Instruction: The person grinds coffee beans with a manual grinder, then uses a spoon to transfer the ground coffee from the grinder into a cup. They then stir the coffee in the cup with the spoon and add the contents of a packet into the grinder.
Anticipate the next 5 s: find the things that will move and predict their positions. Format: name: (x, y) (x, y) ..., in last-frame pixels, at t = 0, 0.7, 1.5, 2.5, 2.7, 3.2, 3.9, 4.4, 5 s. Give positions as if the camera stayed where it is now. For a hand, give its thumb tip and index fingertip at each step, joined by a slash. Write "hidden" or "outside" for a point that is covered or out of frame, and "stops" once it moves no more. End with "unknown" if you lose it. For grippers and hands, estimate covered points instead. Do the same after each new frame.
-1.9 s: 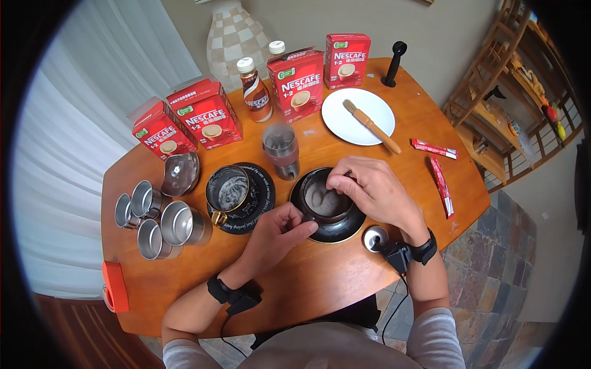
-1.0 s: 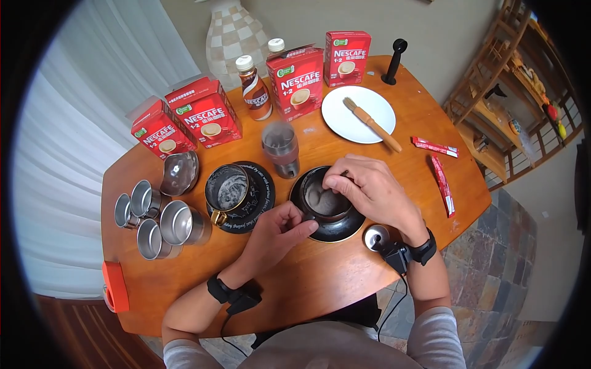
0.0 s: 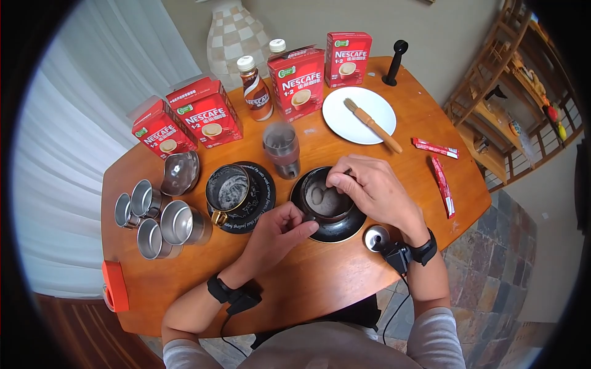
small spoon with black handle: (329, 188) (329, 189) (331, 192) (332, 194) (336, 191) (340, 188) (340, 183) (335, 185) (331, 192)

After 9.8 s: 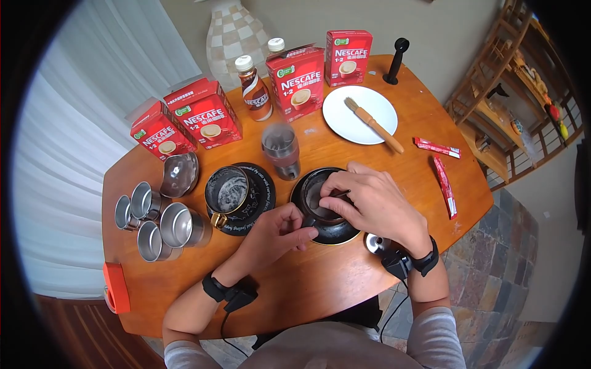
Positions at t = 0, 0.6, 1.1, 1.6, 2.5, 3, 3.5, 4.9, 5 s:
small spoon with black handle: (327, 199) (327, 190) (327, 188) (330, 182) (336, 201) (352, 217) (339, 217) (332, 232) (337, 225)
plain black cup: (327, 196) (327, 196) (327, 197) (327, 197) (328, 198) (337, 208) stops
left hand: (314, 231)/(295, 232) (312, 232)/(297, 233) (312, 232)/(298, 230) (314, 230)/(306, 229) (317, 225)/(315, 233) stops
right hand: (325, 205)/(330, 197) (327, 194)/(330, 186) (329, 191)/(332, 185) (333, 186)/(336, 183) (340, 197)/(345, 192) (357, 226)/(362, 222) (343, 234)/(341, 230) (340, 240)/(339, 233) (344, 238)/(344, 228)

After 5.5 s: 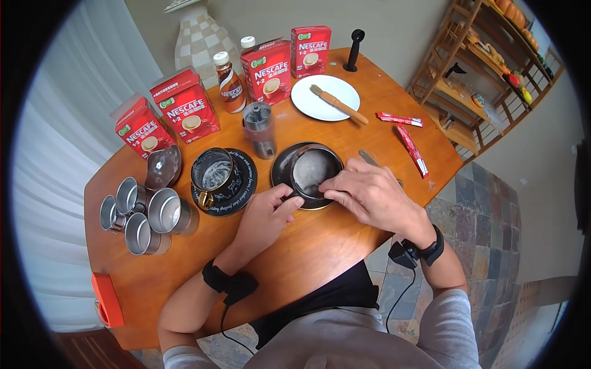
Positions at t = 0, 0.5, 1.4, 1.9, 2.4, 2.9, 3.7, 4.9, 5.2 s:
small spoon with black handle: (322, 188) (319, 168) (317, 168) (320, 167) (316, 170) (328, 172) (333, 182) (335, 151) (335, 147)
plain black cup: (315, 173) (316, 174) (315, 172) (315, 173) (316, 173) (316, 173) (318, 175) (304, 165) (306, 164)
left hand: (299, 199)/(298, 204) (300, 200)/(299, 204) (302, 200)/(297, 203) (300, 201)/(298, 205) (301, 201)/(296, 206) (302, 201)/(296, 206) (303, 204)/(296, 206) (301, 194)/(298, 196) (280, 223)/(276, 207)
right hand: (328, 190)/(328, 182) (325, 176)/(323, 170) (324, 180)/(322, 173) (326, 181)/(326, 176) (324, 187)/(324, 181) (337, 181)/(337, 178) (336, 188)/(343, 185) (354, 131)/(343, 142) (355, 127)/(344, 136)

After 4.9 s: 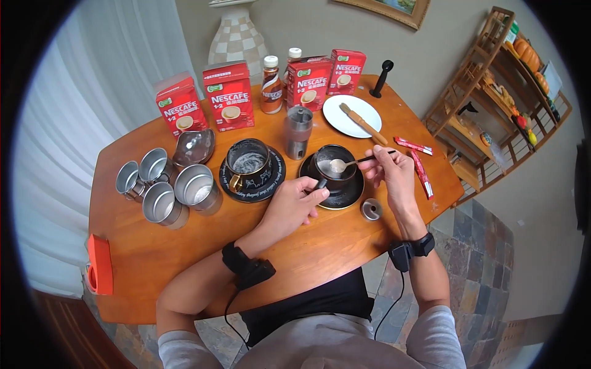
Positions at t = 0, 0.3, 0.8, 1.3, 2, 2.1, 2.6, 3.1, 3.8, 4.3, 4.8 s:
small spoon with black handle: (360, 161) (361, 157) (261, 149) (253, 164) (260, 166) (262, 166) (267, 170) (260, 172) (270, 164) stops
black patterned cup with gold handle: (248, 163) (248, 163) (248, 163) (248, 163) (248, 163) (248, 163) (255, 177) (259, 184) stops
black saucer with white lettering: (253, 173) (253, 173) (253, 173) (253, 173) (253, 173) (253, 173) (256, 188) (262, 194) stops
left hand: (326, 193)/(322, 195) (306, 213)/(302, 201) (275, 261)/(264, 277) (277, 271)/(263, 292) (250, 253)/(244, 253) (252, 241)/(242, 231) (252, 192)/(248, 201) (258, 204)/(259, 222) stops
right hand: (379, 146)/(368, 154) (381, 143)/(370, 150) (265, 147)/(264, 144) (256, 166)/(259, 162) (261, 169)/(268, 170) (263, 169)/(271, 171) (268, 169)/(278, 171) (266, 167)/(270, 168) (269, 164)/(276, 166) (265, 167)/(273, 168) (266, 168)/(273, 166)

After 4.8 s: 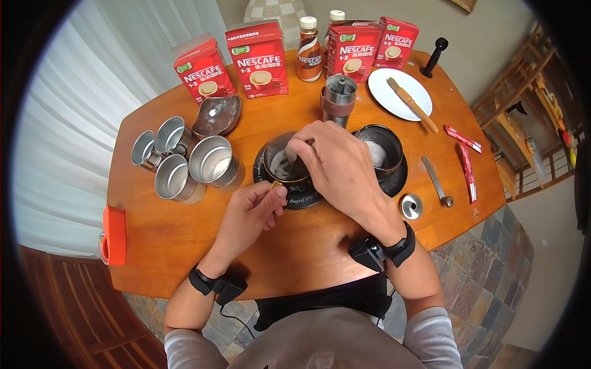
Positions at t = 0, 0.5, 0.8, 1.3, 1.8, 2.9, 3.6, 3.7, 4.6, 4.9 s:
small spoon with black handle: (301, 147) (296, 152) (303, 147) (430, 129) (388, 145) (399, 157) (393, 176) (401, 169) (394, 167) (393, 166)
left hand: (282, 187)/(283, 207) (281, 187)/(283, 206) (280, 185)/(281, 203) (272, 178)/(267, 186) (343, 212)/(332, 190) (366, 187)/(361, 197) (363, 189)/(360, 195) stops
right hand: (293, 148)/(302, 146) (293, 152)/(301, 151) (299, 143)/(306, 145) (441, 111)/(429, 120) (390, 140)/(396, 145) (404, 162)/(403, 156) (401, 185)/(400, 175) (404, 182)/(404, 173) (402, 175)/(400, 168) (401, 176)/(399, 169)

